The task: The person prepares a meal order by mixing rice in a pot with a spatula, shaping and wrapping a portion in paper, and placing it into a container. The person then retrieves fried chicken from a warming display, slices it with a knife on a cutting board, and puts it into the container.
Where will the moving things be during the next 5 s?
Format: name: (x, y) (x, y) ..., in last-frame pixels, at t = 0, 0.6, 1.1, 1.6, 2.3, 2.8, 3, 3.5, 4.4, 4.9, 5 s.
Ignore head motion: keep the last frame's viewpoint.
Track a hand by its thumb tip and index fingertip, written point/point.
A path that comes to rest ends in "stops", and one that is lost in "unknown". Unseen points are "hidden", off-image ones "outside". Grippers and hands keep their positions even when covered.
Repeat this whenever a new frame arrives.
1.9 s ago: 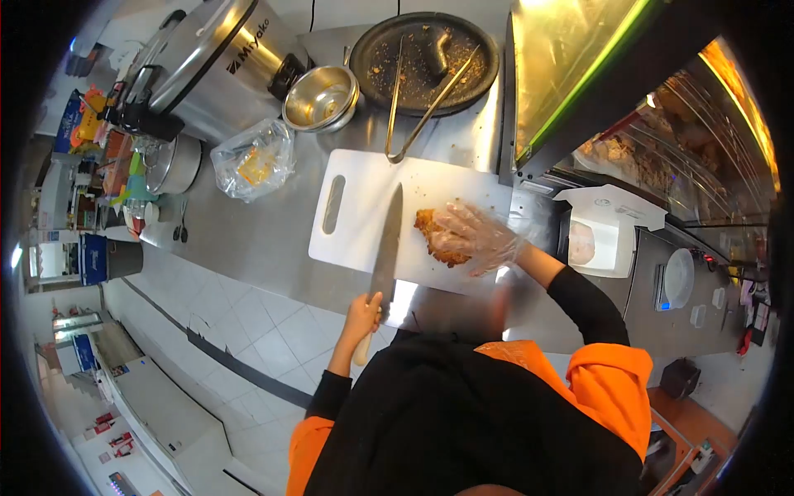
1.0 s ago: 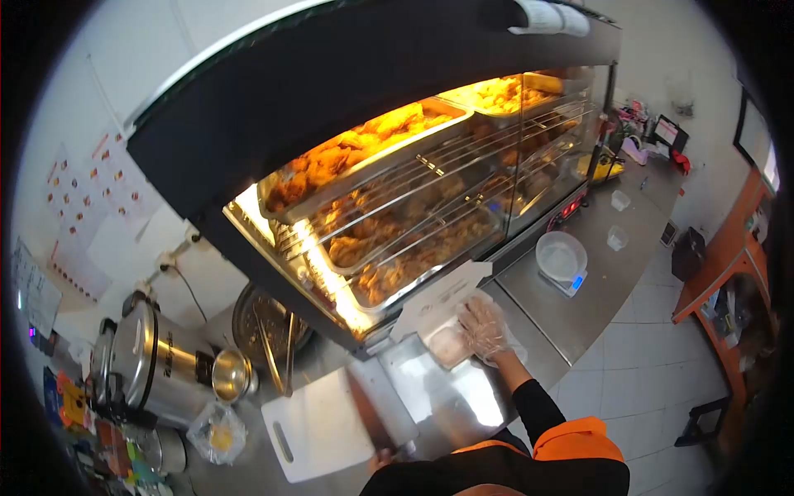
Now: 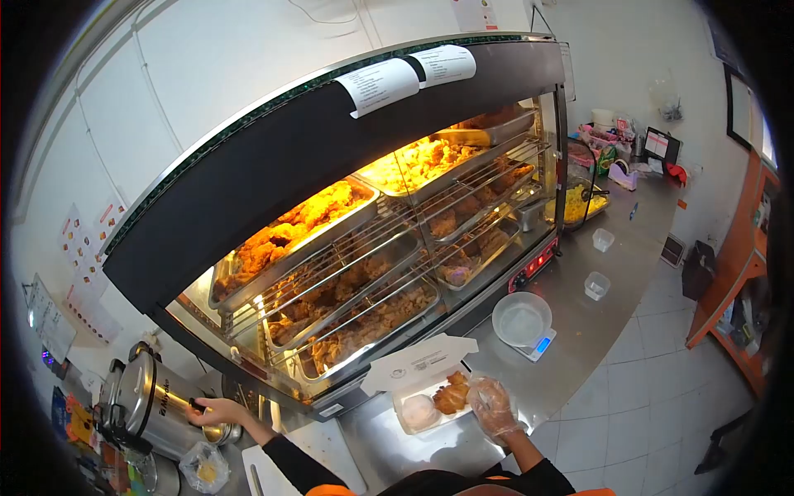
paper order receipt: (378, 86) (381, 125) (404, 409) (386, 408) hidden hidden hidden hidden hidden hidden hidden
blue and orange takeaway box: hidden hidden hidden hidden hidden hidden hidden (104, 468) (128, 448) (92, 464) hidden
stack of blue and orange takeaway boxes: hidden hidden hidden hidden hidden hidden hidden (103, 467) (126, 447) (91, 463) hidden
left hand: (196, 396)/(184, 404) (380, 158)/(385, 146) (409, 423)/(402, 412) (406, 418)/(402, 414) outside outside outside unknown
right hand: (475, 400)/(475, 385) (454, 426)/(452, 413) (447, 434)/(447, 424) (450, 432)/(450, 423) outside/(277, 481) outside outside outside outside outside outside

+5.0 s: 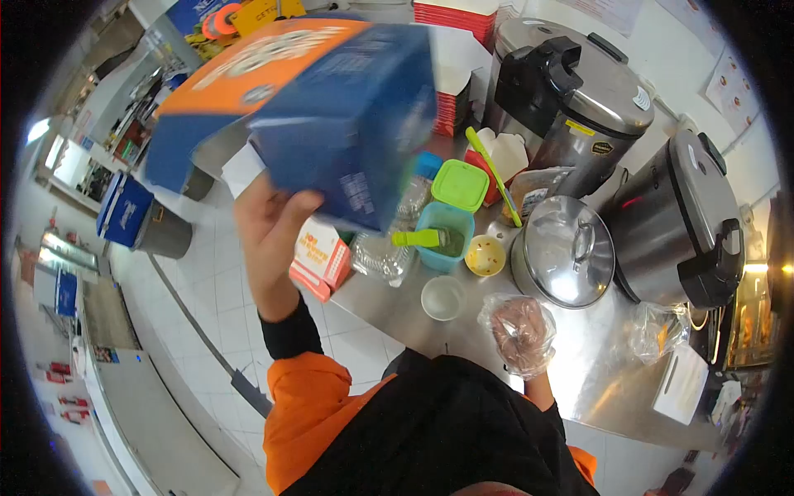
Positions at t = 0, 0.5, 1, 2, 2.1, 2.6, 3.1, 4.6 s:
blue and orange takeaway box: (329, 124) (341, 307) (665, 314) (686, 360) (688, 355) (680, 335) (669, 305) (655, 323)
stack of blue and orange takeaway boxes: (323, 118) (341, 307) (671, 316) (691, 360) (692, 355) (684, 334) (673, 304) (659, 322)
blue plastic lid: (428, 164) (428, 164) (428, 164) (445, 224) (440, 219) stops
left hand: (314, 199)/(307, 160) (426, 372)/(432, 349) (431, 112)/(423, 104) (458, 231)/(444, 189) (445, 204)/(424, 163) (315, 256)/(286, 242) (305, 272)/(276, 267) (306, 163)/(295, 167)
right hand: (497, 323)/(500, 316) (433, 330)/(446, 302) (606, 341)/(645, 378) (622, 371)/(644, 401) (621, 368)/(643, 397) (623, 361)/(642, 375) (607, 333)/(639, 355) (595, 345)/(626, 370)

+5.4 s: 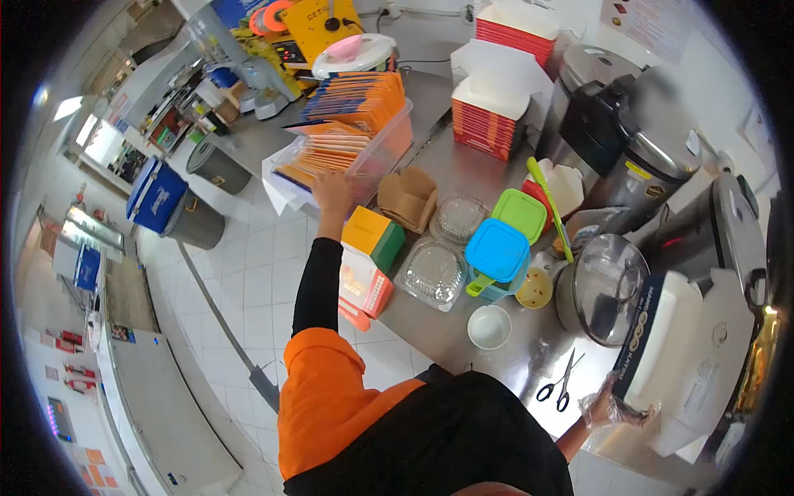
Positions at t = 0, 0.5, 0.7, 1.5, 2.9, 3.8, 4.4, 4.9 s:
blue and orange takeaway box: (670, 350) (617, 294) (621, 294) (625, 277) (579, 219) (608, 397) (628, 403) (655, 397)
stack of blue and orange takeaway boxes: (674, 350) (624, 292) (618, 300) (613, 283) (716, 429) (483, 140) (528, 158) (528, 158)
clear bin of flat orange cartons: (347, 139) (355, 153) stops
left hand: (348, 175)/(336, 177) (609, 395)/(631, 365) (618, 385)/(630, 368) (610, 333)/(611, 324) (467, 263)/(474, 231) (574, 416)/(588, 406) (639, 413)/(646, 403) (626, 102)/(637, 83)
right hand: (621, 371)/(654, 399) (575, 365)/(631, 344) (594, 360)/(629, 328) (598, 340)/(666, 324) (669, 455)/(681, 485) (499, 188)/(545, 138) (641, 419)/(657, 416) (675, 412)/(683, 407)

